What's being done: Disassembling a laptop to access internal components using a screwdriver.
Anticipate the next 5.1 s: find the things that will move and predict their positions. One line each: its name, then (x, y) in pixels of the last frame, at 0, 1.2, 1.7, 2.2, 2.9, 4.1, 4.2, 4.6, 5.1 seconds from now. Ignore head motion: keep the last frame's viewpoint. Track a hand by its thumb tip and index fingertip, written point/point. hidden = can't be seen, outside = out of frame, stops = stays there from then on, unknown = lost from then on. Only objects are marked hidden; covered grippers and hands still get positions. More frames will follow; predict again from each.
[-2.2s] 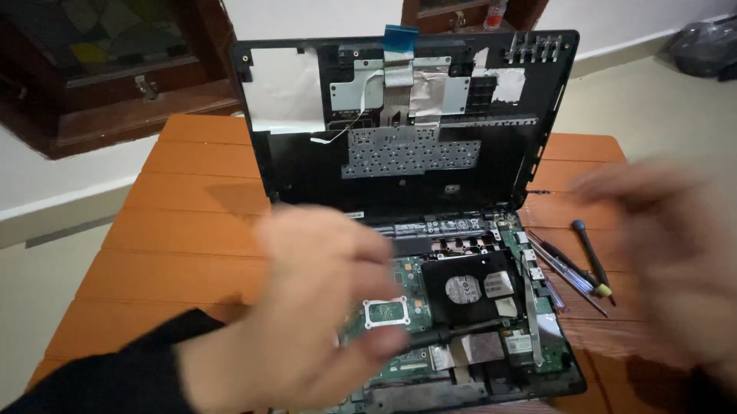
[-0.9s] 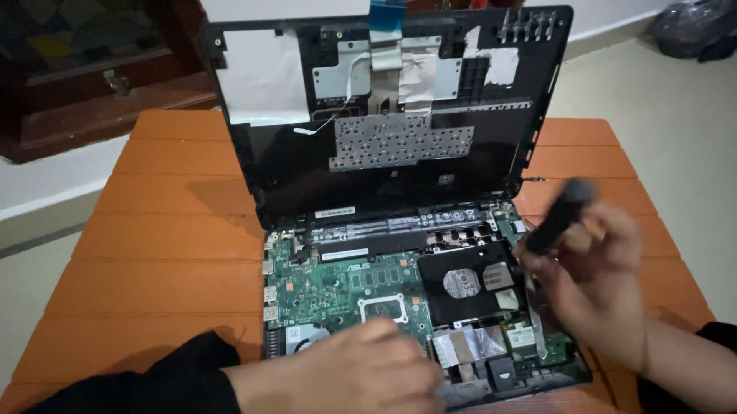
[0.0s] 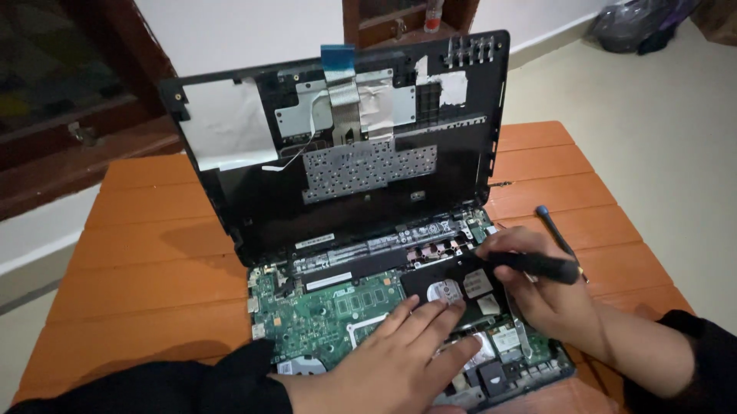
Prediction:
black-handled screwdriver: (521, 262) (506, 180) (503, 182) (493, 175) (498, 186) (507, 186) (510, 187) (513, 202) (522, 282)
left hand: (464, 404)/(474, 339) (464, 372)/(477, 345) (465, 369)/(474, 348) (466, 368)/(471, 345) (463, 368)/(470, 343) (462, 369)/(464, 351) (463, 371)/(467, 351) (419, 396)/(431, 317) (359, 358)/(364, 327)
right hand: (499, 271)/(493, 245) (491, 190)/(489, 168) (491, 191)/(487, 163) (471, 202)/(534, 137) (511, 182)/(520, 163) (498, 195)/(529, 150) (493, 200)/(530, 155) (490, 220)/(495, 190) (499, 297)/(502, 277)

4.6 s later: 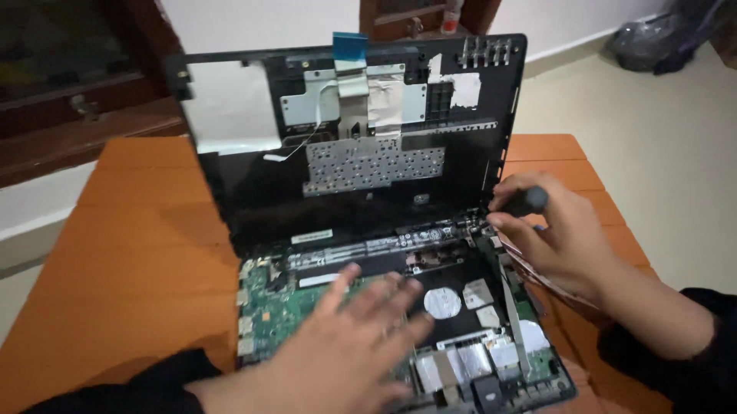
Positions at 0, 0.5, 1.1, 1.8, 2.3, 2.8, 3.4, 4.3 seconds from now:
black-handled screwdriver: (518, 205) (521, 288) (428, 335) (409, 331) (396, 326) (392, 330) (390, 342) (384, 346)
left hand: (408, 395)/(425, 316) (350, 353)/(357, 323) (300, 330)/(328, 317) (253, 310)/(267, 299) (250, 297)/(269, 286) (243, 301)/(272, 286) (252, 301)/(265, 287) (252, 303)/(259, 288)
right hand: (493, 222)/(500, 192) (497, 301)/(501, 281) (454, 397)/(444, 382) (439, 391)/(421, 372) (424, 380)/(406, 367) (424, 388)/(410, 374) (418, 395)/(407, 385) (412, 398)/(403, 385)

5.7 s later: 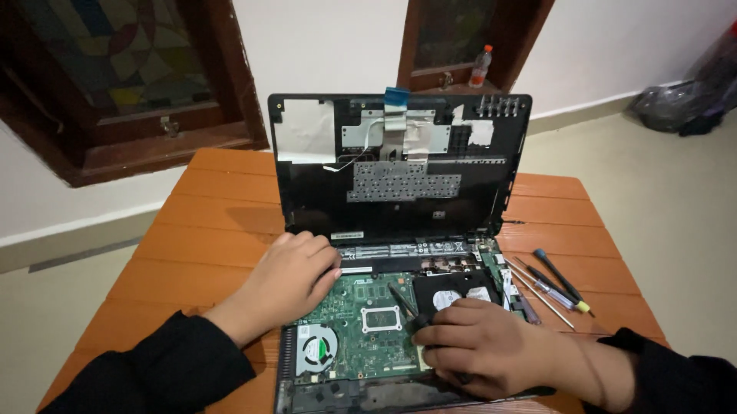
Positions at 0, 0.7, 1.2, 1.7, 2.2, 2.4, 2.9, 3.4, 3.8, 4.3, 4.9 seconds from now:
left hand: (335, 269)/(332, 266) (333, 272)/(341, 264) (332, 275)/(345, 269) (331, 274)/(348, 270) (334, 276)/(347, 271) (334, 279)/(344, 273) (335, 281)/(349, 276) (338, 280)/(351, 269) (334, 279)/(343, 274) (333, 271)/(331, 259) (338, 277)/(342, 256)

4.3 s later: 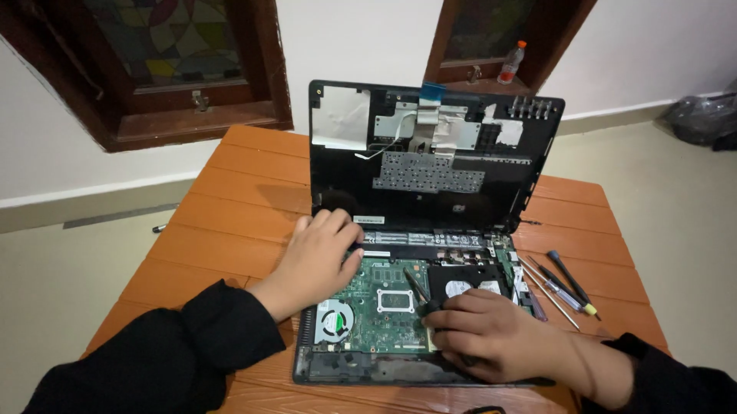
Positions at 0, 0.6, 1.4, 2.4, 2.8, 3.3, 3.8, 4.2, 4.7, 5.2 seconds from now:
black-handled screwdriver: (428, 307) (429, 306) (433, 303) (436, 300) (433, 300) (435, 302) (445, 306) stops
large black plastic insulating sheet: (421, 193) (420, 192) (451, 129) (433, 61) (349, 83) (403, 86) stops
left hand: (356, 251)/(355, 240) (362, 257)/(366, 237) (379, 215)/(397, 205) (335, 73)/(354, 57) (320, 61)/(329, 39) (414, 190)/(444, 178) (373, 287)/(385, 278) (330, 351)/(350, 312) (333, 348)/(342, 304) (336, 344)/(334, 303)

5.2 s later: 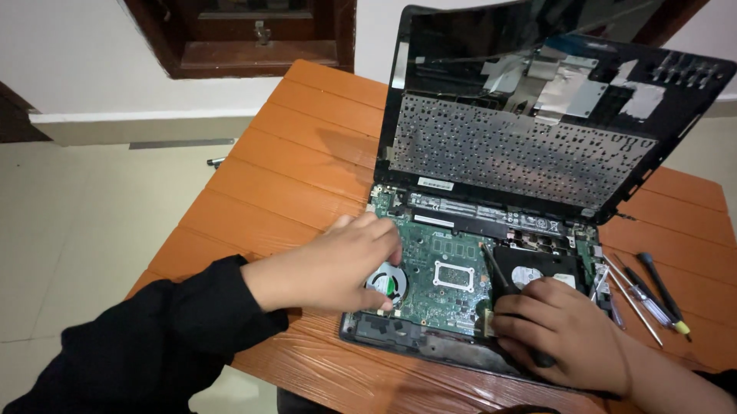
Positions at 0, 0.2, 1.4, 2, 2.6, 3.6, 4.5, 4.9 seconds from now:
black-handled screwdriver: (504, 291) (506, 290) (505, 289) (501, 286) (499, 286) (510, 286) (565, 327) (590, 322)
laptop cooling fan: (386, 284) (386, 282) (418, 181) (403, 177) stops
left hand: (387, 306)/(390, 264) (400, 294)/(385, 276) (409, 174)/(428, 156) (392, 178)/(390, 169) (377, 212)/(382, 209) (454, 238)/(450, 241) (504, 251)/(520, 237) (512, 267)/(525, 245)
right hand: (502, 343)/(490, 321) (501, 343)/(489, 322) (501, 342)/(490, 320) (498, 341)/(489, 321) (497, 342)/(487, 321) (506, 339)/(498, 322) (544, 382)/(547, 363) (566, 326)/(570, 323)

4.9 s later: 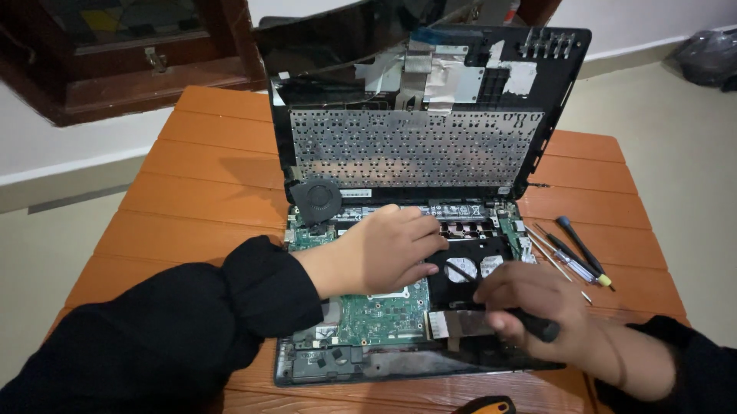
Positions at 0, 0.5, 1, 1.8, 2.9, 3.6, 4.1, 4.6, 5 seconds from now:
black-handled screwdriver: (507, 308) (524, 298) (540, 257) (544, 245) (546, 249) (525, 321) (505, 321) (494, 318) (484, 323)
black hard drive cover: (469, 270) (469, 270) (476, 270) (472, 260) (448, 221) (438, 222) (438, 224) stops
left hand: (434, 269)/(442, 243) (437, 270)/(444, 244) (436, 301)/(457, 278) (442, 303)/(448, 274) (421, 237)/(438, 182) (425, 274)/(433, 236) (401, 256)/(434, 236) (395, 254)/(432, 236) (411, 266)/(436, 242)
right hand: (486, 319)/(492, 313) (500, 308)/(507, 305) (536, 289)/(531, 275) (542, 272)/(539, 262) (548, 287)/(542, 267) outside/(513, 326) outside/(495, 336) (476, 381)/(483, 340) (474, 374)/(482, 350)

